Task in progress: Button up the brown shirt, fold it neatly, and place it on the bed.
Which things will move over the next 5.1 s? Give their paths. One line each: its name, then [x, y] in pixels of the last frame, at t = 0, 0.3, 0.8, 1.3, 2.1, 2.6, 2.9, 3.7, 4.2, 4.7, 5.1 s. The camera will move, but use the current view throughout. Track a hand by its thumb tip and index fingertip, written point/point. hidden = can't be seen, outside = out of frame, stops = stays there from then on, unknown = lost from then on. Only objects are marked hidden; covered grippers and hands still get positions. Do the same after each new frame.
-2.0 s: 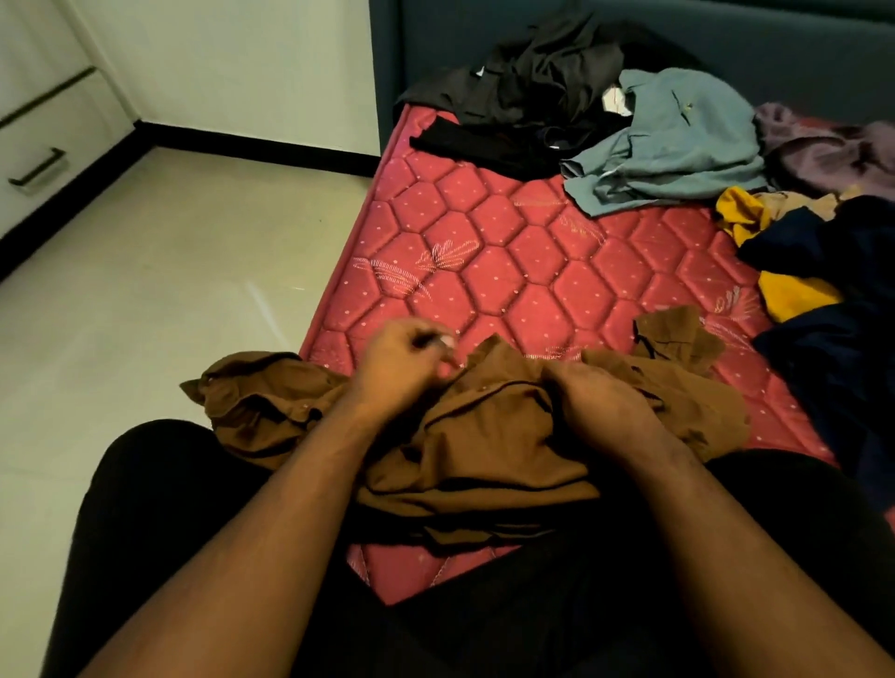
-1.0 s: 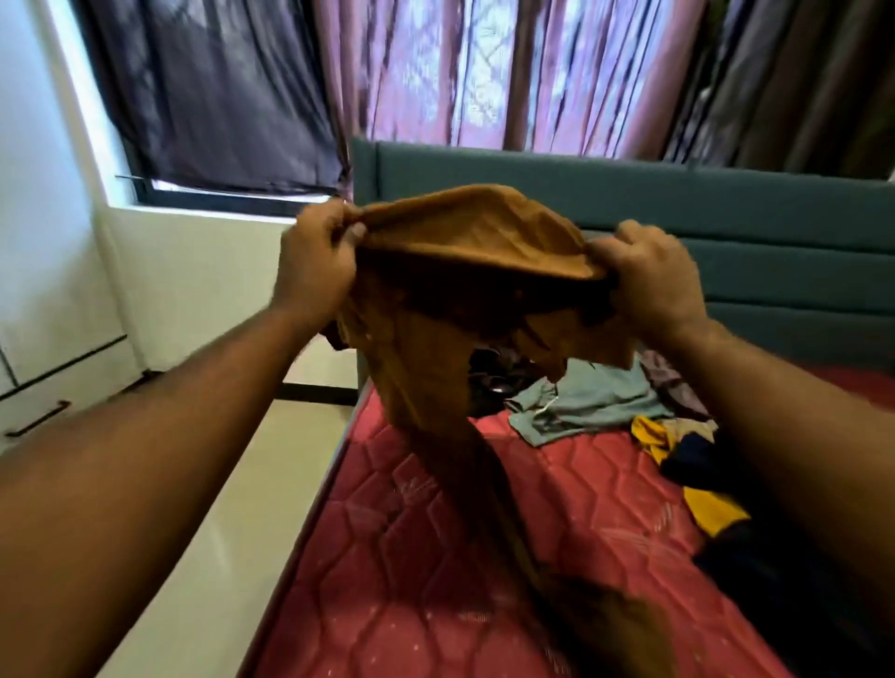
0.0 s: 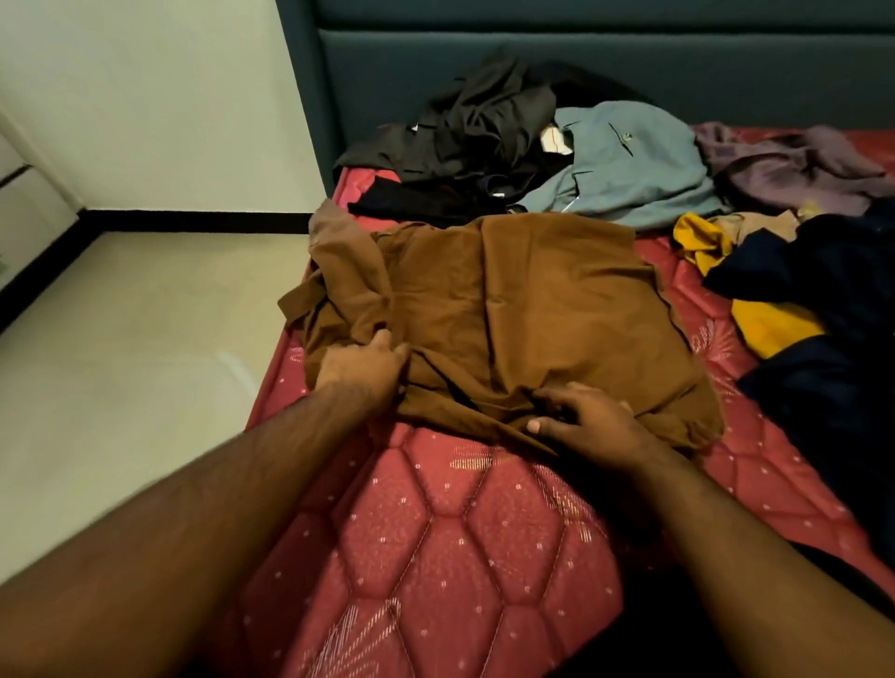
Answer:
brown long-sleeved shirt: [510, 322] [492, 333] [466, 362] [457, 353] [464, 80] [481, 153] [605, 3] outside outside [641, 22] outside
left hand: [407, 379]/[406, 344] [317, 430]/[311, 409] [365, 476]/[364, 456] [343, 456]/[347, 443] outside outside [222, 31]/[231, 44] [640, 98]/[671, 82] unknown
right hand: [529, 424]/[528, 392] [543, 415]/[556, 418] [582, 444]/[575, 438] [564, 443]/[566, 436] outside unknown

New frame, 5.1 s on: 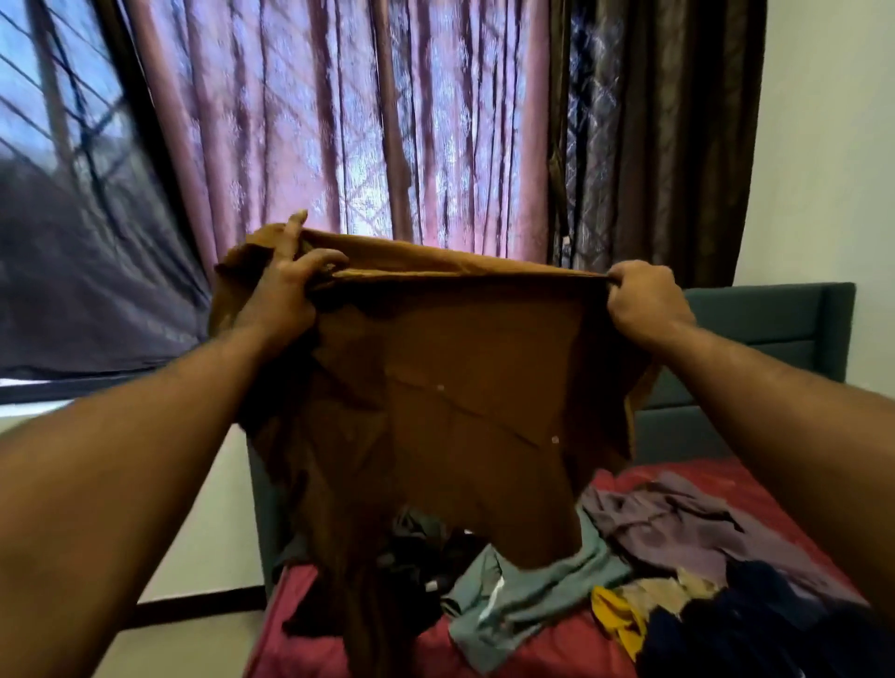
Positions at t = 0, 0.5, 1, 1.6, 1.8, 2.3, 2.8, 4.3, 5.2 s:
brown long-sleeved shirt: [441, 384] [494, 671] outside outside outside outside outside outside outside
left hand: [303, 304]/[338, 268] outside outside outside outside outside outside outside outside
right hand: [616, 285]/[603, 288] outside outside outside outside outside outside outside outside

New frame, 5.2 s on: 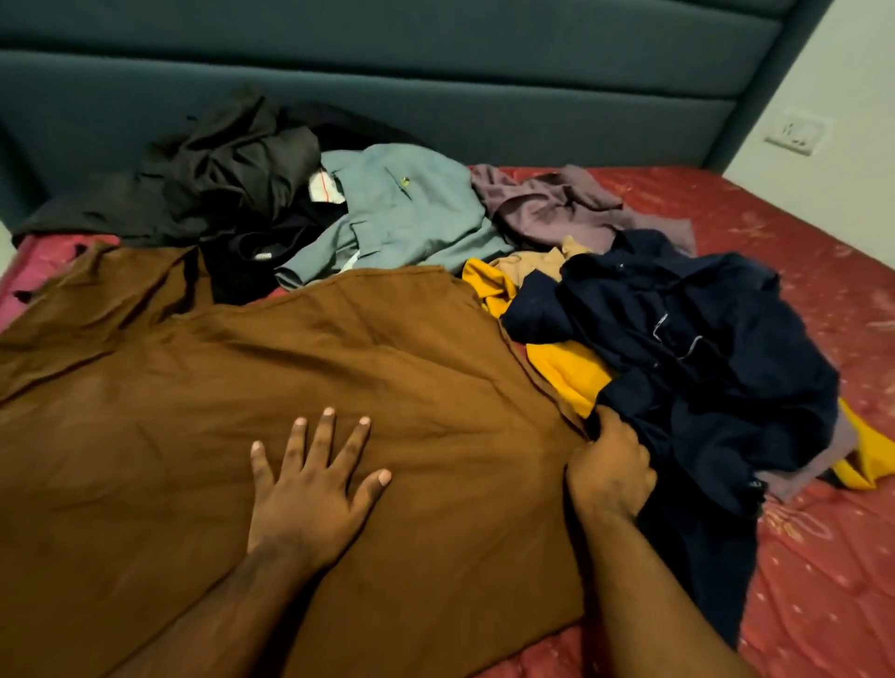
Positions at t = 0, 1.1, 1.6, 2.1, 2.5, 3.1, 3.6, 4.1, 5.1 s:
brown long-sleeved shirt: [301, 447] [306, 454] [341, 423] [317, 426] [333, 435] [317, 451] [231, 538] [249, 541] [40, 569]
left hand: [388, 469]/[363, 411] [414, 409]/[398, 366] [402, 344]/[393, 322] [238, 316]/[208, 312] [387, 383]/[379, 342] [406, 411]/[394, 361] outside outside outside
right hand: [595, 441]/[602, 408] [470, 332]/[494, 335] [452, 297]/[476, 299] [455, 261]/[465, 264] [479, 347]/[486, 341] [531, 347]/[535, 337] outside/[341, 585] outside/[128, 584] outside

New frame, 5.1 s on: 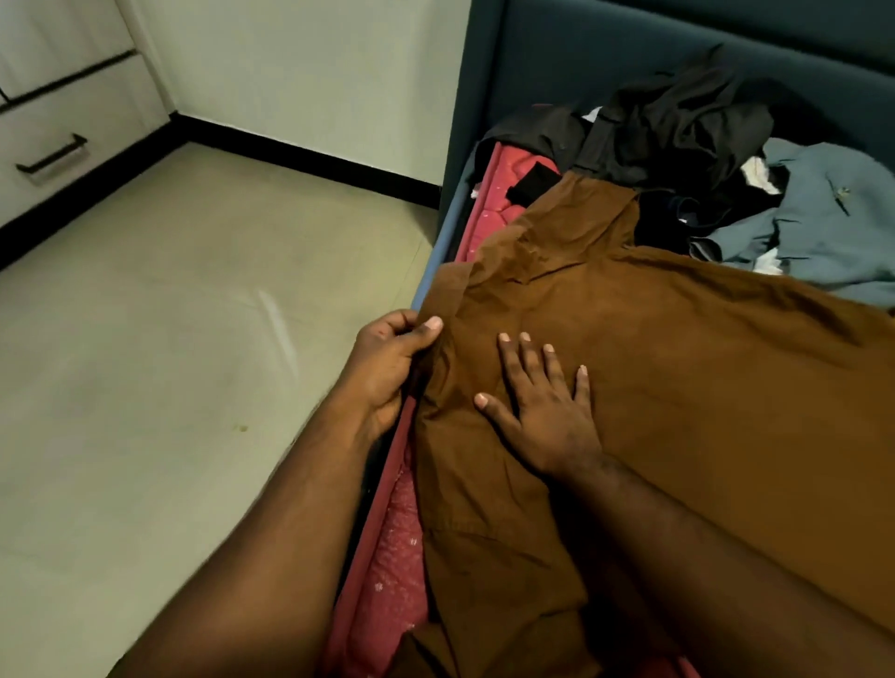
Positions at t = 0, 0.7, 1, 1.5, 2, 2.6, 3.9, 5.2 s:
brown long-sleeved shirt: [643, 412] [664, 426] [669, 436] [721, 441] [769, 482] [777, 493] [780, 474] [662, 466]
left hand: [437, 325]/[443, 324] [522, 428]/[500, 362] [684, 447]/[666, 385] [732, 563]/[706, 472] outside/[598, 575] outside/[573, 639] [583, 398]/[580, 346] [410, 448]/[393, 470]
right hand: [481, 393]/[506, 332] [570, 442]/[582, 377] [711, 449]/[725, 400] [781, 567]/[775, 483] outside outside outside [522, 507]/[524, 442]

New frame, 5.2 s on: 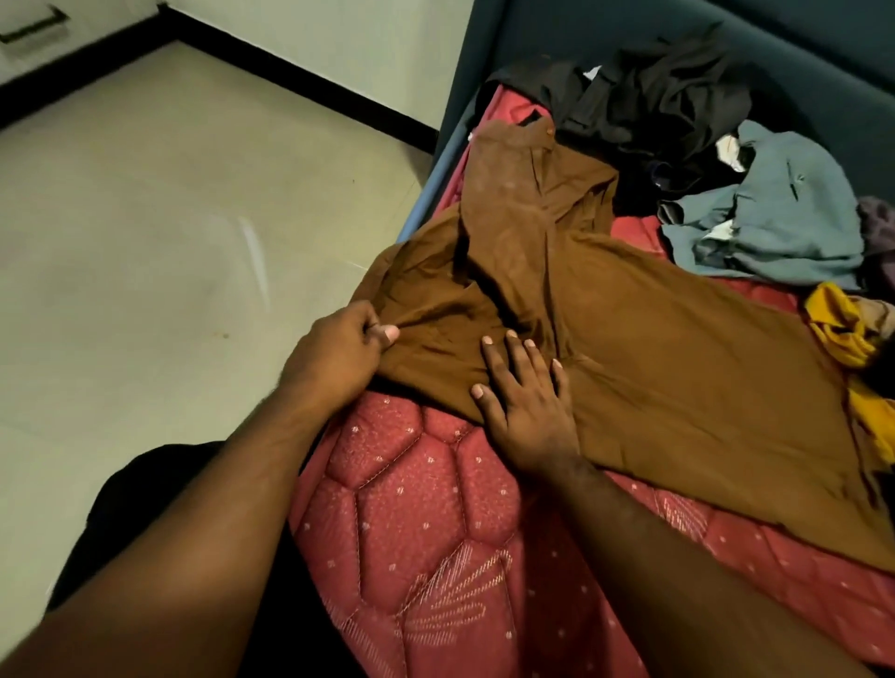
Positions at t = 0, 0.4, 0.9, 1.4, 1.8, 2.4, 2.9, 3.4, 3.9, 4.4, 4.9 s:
brown long-sleeved shirt: [594, 356] [612, 364] [604, 357] [623, 363] [628, 366] [630, 354] [576, 349] [587, 344] [638, 363] [634, 362] [651, 370]
left hand: [392, 325]/[376, 340] [436, 351]/[421, 330] [578, 434]/[581, 399] [676, 470]/[658, 420] [641, 447]/[637, 403] [451, 377]/[444, 334] [459, 302]/[447, 290] [446, 304]/[436, 297] [534, 372]/[576, 315] [537, 420]/[567, 383] [624, 484]/[622, 411]
right hand: [479, 386]/[488, 340] [563, 432]/[586, 363] [804, 494]/[851, 468] [795, 458]/[835, 442] [722, 444]/[748, 408] [633, 430]/[645, 387] [495, 224]/[450, 190] [664, 217]/[676, 226] [884, 427]/[854, 400] [844, 529]/[814, 467] [814, 561]/[815, 482]

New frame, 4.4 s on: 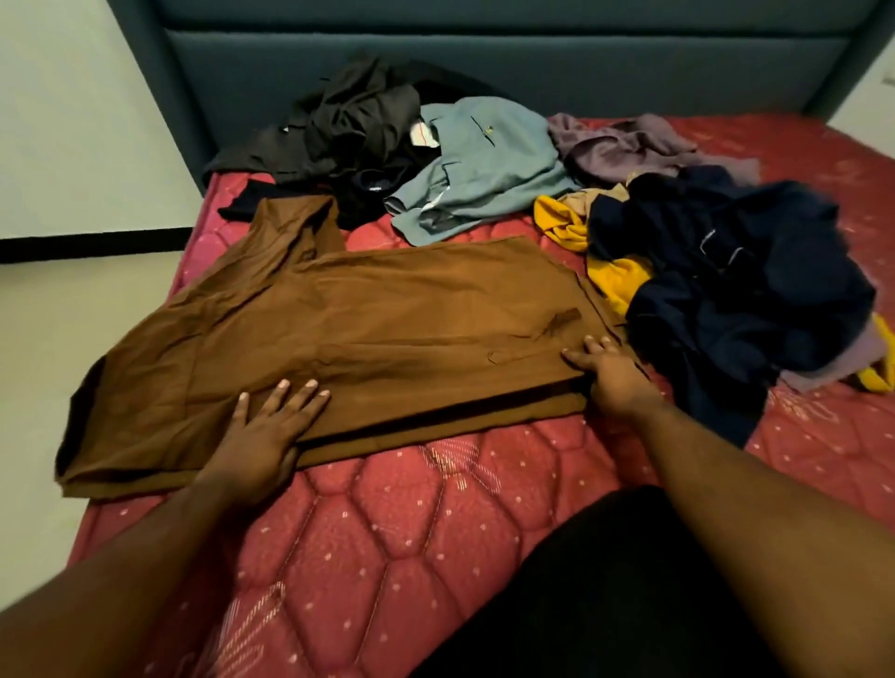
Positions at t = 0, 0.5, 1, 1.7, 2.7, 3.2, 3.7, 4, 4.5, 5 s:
brown long-sleeved shirt: [364, 350] [365, 350] [362, 355] [374, 349] [366, 355] [372, 413] [396, 436] [401, 425] [399, 420] [375, 452]
left hand: [295, 446]/[325, 396] [345, 464]/[355, 398] [492, 398]/[471, 349] [215, 421]/[166, 374] [174, 479]/[188, 439] [172, 595]/[158, 569] [312, 393]/[315, 380] [380, 368]/[374, 330] [349, 320]/[329, 307] [347, 415]/[363, 391]
right hand: [600, 385]/[565, 347] [593, 423]/[569, 360] [500, 379]/[505, 338] [475, 397]/[482, 350] [557, 401]/[553, 390] unknown

